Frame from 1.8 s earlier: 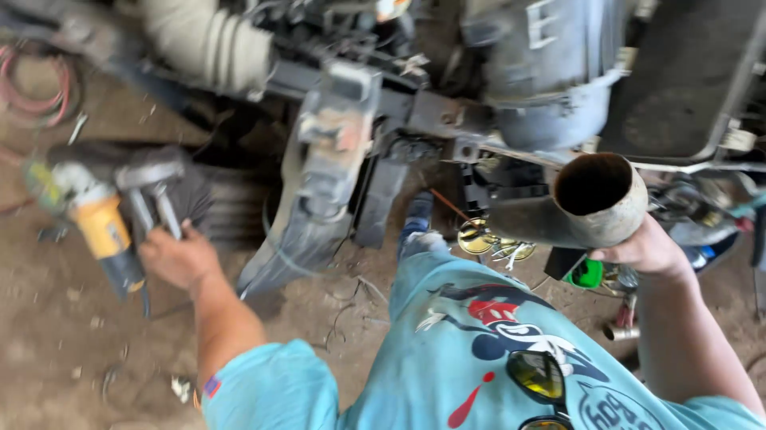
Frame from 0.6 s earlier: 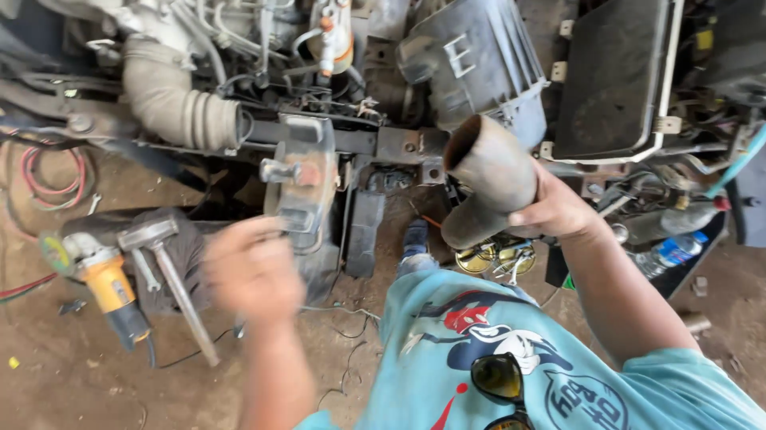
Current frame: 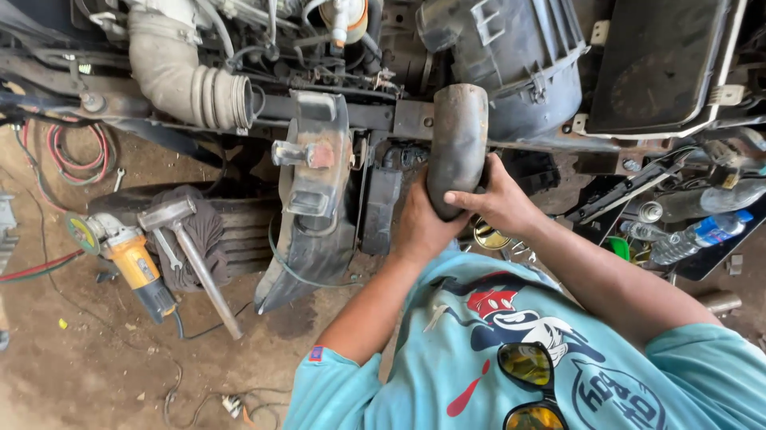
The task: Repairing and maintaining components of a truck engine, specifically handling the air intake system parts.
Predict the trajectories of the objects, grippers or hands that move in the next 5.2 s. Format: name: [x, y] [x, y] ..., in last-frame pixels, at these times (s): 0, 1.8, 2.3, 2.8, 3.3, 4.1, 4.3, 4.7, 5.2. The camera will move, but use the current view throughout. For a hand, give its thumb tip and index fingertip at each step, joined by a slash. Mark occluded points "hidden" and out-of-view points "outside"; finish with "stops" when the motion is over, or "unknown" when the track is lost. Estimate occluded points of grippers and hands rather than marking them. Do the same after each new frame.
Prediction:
curved rusty metal pipe: [457, 155] [400, 184] [413, 173] [439, 120] [433, 49] [485, 16] [497, 17] [496, 32] [430, 105]
gray air filter housing with rubber elbow: [512, 62] [493, 66] [567, 46] [586, 37] [581, 61] [621, 78] [631, 84] [631, 109] [631, 115]
left hand: [475, 214]/[423, 165] [415, 230]/[380, 192] [420, 224]/[389, 182] [444, 162]/[424, 119] [425, 72]/[433, 46] [476, 40]/outside [487, 61]/outside [487, 70]/[494, 13] [409, 127]/[417, 76]
right hand: [450, 196]/[471, 159] [483, 26]/[498, 26] [639, 28]/[641, 31] [627, 77]/[641, 92] [611, 135]/[631, 143] [660, 138]/[696, 108] [582, 122]/[657, 39] [550, 95]/outside [602, 105]/[643, 24]

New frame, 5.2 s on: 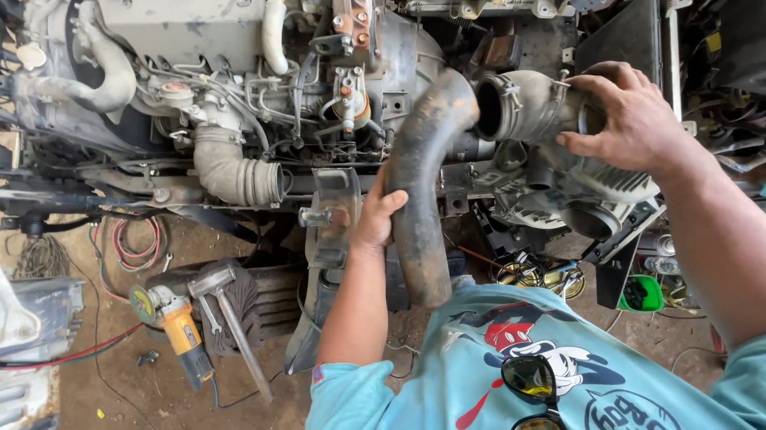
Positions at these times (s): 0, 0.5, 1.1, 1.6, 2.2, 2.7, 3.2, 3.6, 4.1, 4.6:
curved rusty metal pipe: [416, 173] [441, 174] [441, 182] [451, 184] [452, 180] [457, 180] [458, 184] [452, 187] [445, 182] [441, 170]
gray air filter housing with rubber elbow: [580, 155] [604, 162] [609, 167] [616, 174] [621, 170] [620, 171] [623, 175] [617, 172] [619, 161] [611, 154]
left hand: [401, 194]/[403, 152] [426, 186]/[434, 153] [438, 182]/[441, 163] [457, 189]/[444, 156] [466, 197]/[449, 149] [474, 210]/[446, 156] [470, 224]/[448, 151] [466, 217]/[452, 154] [454, 213]/[447, 158] [455, 209]/[445, 150]
right hand: [563, 148]/[578, 82] [582, 157]/[602, 87] [588, 165]/[586, 93] [599, 165]/[590, 93] [605, 167]/[589, 96] [600, 166]/[581, 95] [595, 173]/[573, 102] [594, 174]/[572, 104] [606, 155]/[603, 95] [640, 155]/[652, 110]

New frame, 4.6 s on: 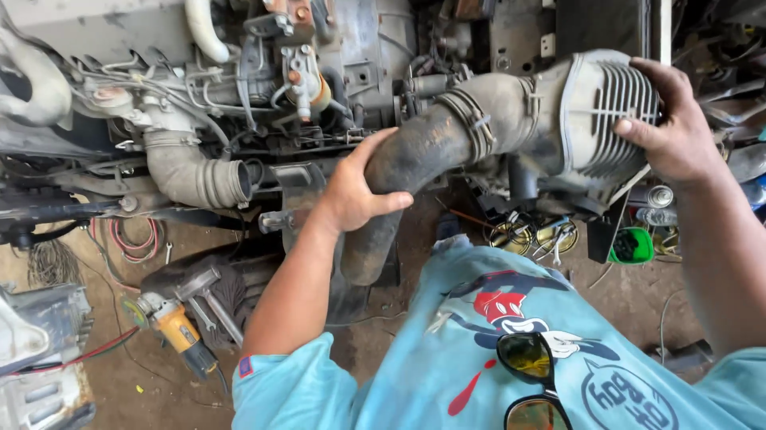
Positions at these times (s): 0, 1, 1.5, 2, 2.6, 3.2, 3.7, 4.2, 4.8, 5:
curved rusty metal pipe: [395, 167] [397, 178] [374, 178] [378, 116] [430, 53] hidden hidden [387, 60] [461, 138] [425, 152]
gray air filter housing with rubber elbow: [586, 131] [579, 130] [562, 136] [561, 137] [569, 156] [563, 153] [558, 159] [522, 170] [489, 281] [472, 279]
left hand: [410, 211]/[399, 142] [415, 231]/[366, 161] [393, 222]/[369, 161] [387, 168]/[362, 103] [551, 222]/[519, 176] [527, 182]/[511, 177] [509, 183]/[498, 173] [477, 200]/[472, 192] [452, 301]/[435, 280] [441, 295]/[424, 279]
right hand: [615, 135]/[636, 75] [539, 135]/[560, 50] [527, 133]/[546, 55] [527, 118]/[575, 49] [594, 119]/[650, 72] [592, 105]/[603, 84] [569, 102]/[591, 75] [491, 95]/[462, 95] [533, 234]/[551, 173] [490, 230]/[497, 171]

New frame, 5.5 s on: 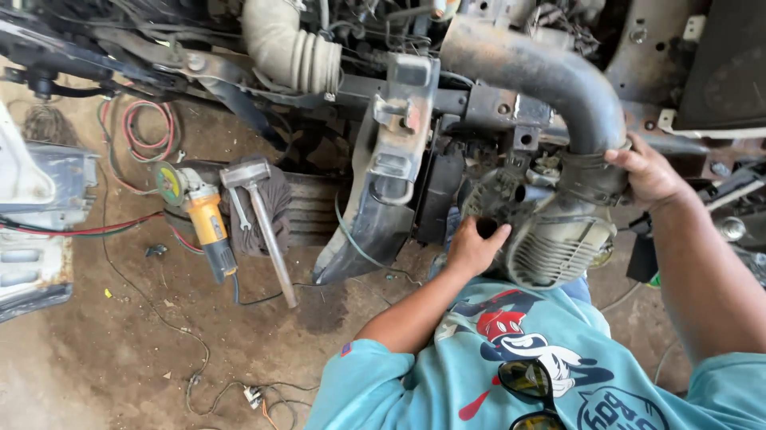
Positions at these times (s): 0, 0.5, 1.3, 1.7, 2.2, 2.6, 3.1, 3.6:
curved rusty metal pipe: [557, 78] [505, 95] [503, 108] [492, 107] [482, 108] [479, 108] [555, 88] [664, 35]
gray air filter housing with rubber elbow: [545, 229] [527, 220] [533, 218] [527, 213] [524, 205] [523, 199] [558, 192] [619, 187]
left hand: [506, 229]/[484, 221] [489, 227]/[471, 224] [499, 232]/[478, 232] [488, 226]/[471, 225] [482, 220]/[469, 220] [478, 217]/[469, 219] [526, 215]/[498, 209] [589, 200]/[553, 192]
right hand: [612, 150]/[602, 126] [564, 145]/[569, 127] [570, 151]/[558, 145] [556, 146]/[547, 138] [546, 152]/[546, 129] [543, 150]/[547, 120] [627, 151]/[613, 126] [747, 143]/[711, 136]

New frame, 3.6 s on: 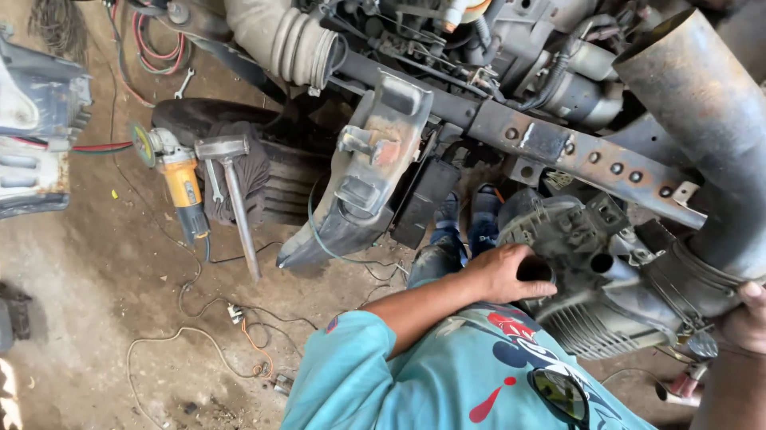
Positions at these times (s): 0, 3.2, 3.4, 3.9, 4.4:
curved rusty metal pipe: [724, 131] [742, 83] [749, 90] outside [756, 104]
gray air filter housing with rubber elbow: [592, 281] [596, 247] [603, 246] [613, 249] [606, 254]
steel hammer: [233, 189] [287, 229] [478, 214] [497, 169] [502, 175]
left hand: [549, 294]/[528, 259] [336, 242]/[335, 241] [461, 238]/[455, 220] [503, 144]/[507, 156] [499, 159]/[497, 176]
right hand: [746, 289]/[721, 256] [765, 219]/[725, 215] [754, 217]/[718, 208] outside/[729, 212] outside/[730, 215]

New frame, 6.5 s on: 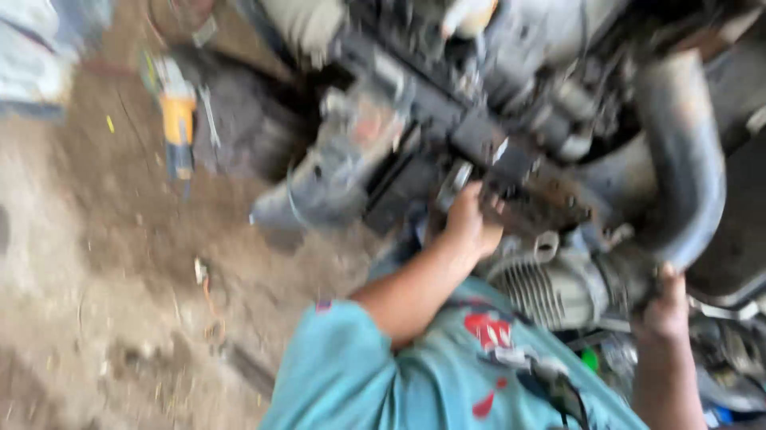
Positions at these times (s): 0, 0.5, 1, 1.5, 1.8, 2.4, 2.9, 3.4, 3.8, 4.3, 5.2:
curved rusty metal pipe: [689, 161] [675, 180] [711, 176] [653, 165] [656, 187] [668, 171] [678, 158] [609, 190] [589, 198] [545, 190] [514, 185]
gray air filter housing with rubber elbow: [551, 284] [536, 286] [561, 293] [522, 266] [531, 270] [526, 275] [522, 279] [472, 282] [478, 288] [481, 293] [468, 283]
steel hammer: [491, 209] [446, 194] [493, 182] [474, 155] [390, 233] [242, 194] [199, 117] [181, 123] [195, 142] stops
left hand: [476, 186]/[482, 189] [440, 163]/[442, 174] [480, 155]/[480, 161] [462, 135]/[466, 146] [393, 223]/[387, 237] [242, 227]/[240, 223] [208, 140]/[194, 142] [177, 142]/[164, 143] [411, 248]/[409, 233] [429, 276]/[431, 270] [415, 272]/[416, 264]
right hand: [671, 264]/[646, 244] [655, 276]/[636, 249] [671, 276]/[642, 261] [643, 264]/[611, 246] [634, 259]/[603, 242] unknown

